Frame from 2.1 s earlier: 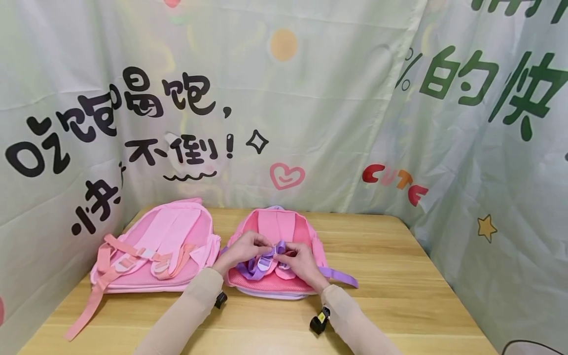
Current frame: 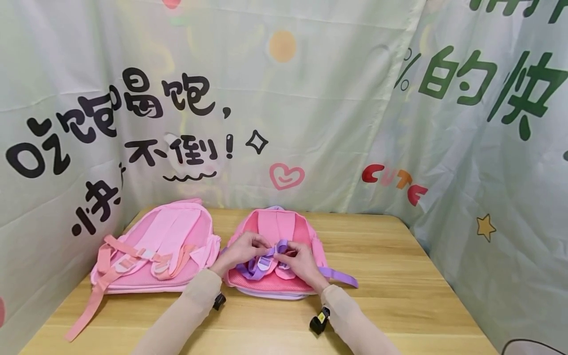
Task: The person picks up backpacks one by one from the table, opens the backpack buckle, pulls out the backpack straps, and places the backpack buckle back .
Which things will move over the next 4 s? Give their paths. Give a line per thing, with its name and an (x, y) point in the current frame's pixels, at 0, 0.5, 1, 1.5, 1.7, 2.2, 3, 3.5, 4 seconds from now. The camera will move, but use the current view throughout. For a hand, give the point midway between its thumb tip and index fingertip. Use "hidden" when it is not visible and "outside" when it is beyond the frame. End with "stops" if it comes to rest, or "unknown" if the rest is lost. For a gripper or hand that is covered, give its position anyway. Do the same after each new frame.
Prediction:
right hand: (279, 254) (282, 251) (281, 252) (281, 254) (282, 253) (283, 253) (286, 244) (291, 241) (296, 240)

